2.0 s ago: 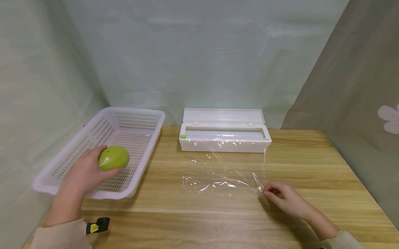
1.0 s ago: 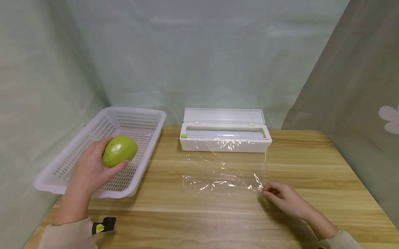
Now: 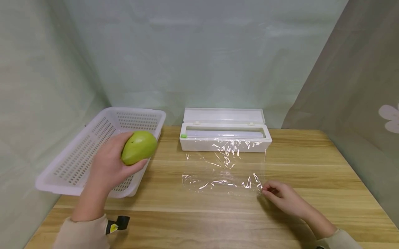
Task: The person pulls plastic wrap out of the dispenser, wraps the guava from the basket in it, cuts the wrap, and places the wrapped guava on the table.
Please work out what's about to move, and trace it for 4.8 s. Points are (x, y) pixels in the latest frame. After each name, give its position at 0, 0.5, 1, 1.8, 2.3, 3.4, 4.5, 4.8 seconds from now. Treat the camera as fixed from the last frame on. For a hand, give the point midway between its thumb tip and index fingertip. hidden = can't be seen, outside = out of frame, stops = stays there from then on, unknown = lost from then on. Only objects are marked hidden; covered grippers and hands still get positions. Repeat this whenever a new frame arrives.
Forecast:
green guava: (138, 147) (152, 147) (164, 149) (190, 156) (199, 161) (215, 165) (229, 169) (229, 170)
left hand: (133, 147) (147, 147) (159, 151) (184, 159) (194, 162) (211, 166) (225, 170) (226, 171)

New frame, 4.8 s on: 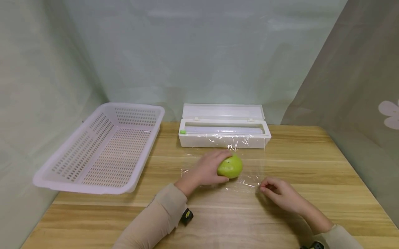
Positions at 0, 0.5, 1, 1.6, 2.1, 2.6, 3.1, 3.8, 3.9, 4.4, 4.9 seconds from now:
left hand: (225, 167) (223, 164) (212, 165) (196, 168) (177, 186) (176, 186) (177, 185) (180, 176) (180, 173) (181, 165) (181, 164)
right hand: (254, 191) (254, 191) (253, 190) (253, 190) (253, 189) (255, 189) (261, 185) (263, 175) (263, 172) (258, 161) (255, 156)

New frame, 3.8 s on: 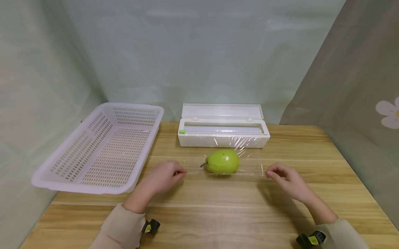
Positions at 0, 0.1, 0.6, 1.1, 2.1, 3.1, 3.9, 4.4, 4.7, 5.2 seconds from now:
green guava: (223, 162) (223, 162) (223, 162) (223, 162) (221, 161) (222, 159) (223, 157) (223, 154) stops
clear plastic wrap sheet: (223, 160) (223, 159) (224, 158) (224, 160) (223, 159) (223, 156) (223, 154) (223, 152) stops
left hand: (179, 175) (179, 173) (180, 165) (180, 163) (182, 158) (218, 174) (215, 163) (215, 163) (215, 162) (215, 158)
right hand: (262, 174) (262, 172) (256, 160) (254, 155) (217, 156) (216, 151) (216, 147) (222, 141) (221, 156) (220, 155)

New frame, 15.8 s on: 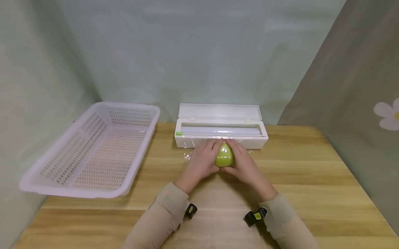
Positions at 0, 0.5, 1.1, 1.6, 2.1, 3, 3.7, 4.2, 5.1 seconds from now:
green guava: (224, 154) (225, 154) (225, 155) (224, 158) (224, 160) (223, 155) (222, 155) (223, 158) (223, 165)
left hand: (216, 154) (216, 154) (216, 154) (214, 158) (214, 158) (216, 155) (212, 157) (213, 160) (213, 170)
right hand: (217, 155) (217, 154) (217, 155) (215, 159) (215, 160) (216, 156) (216, 157) (216, 159) (215, 167)

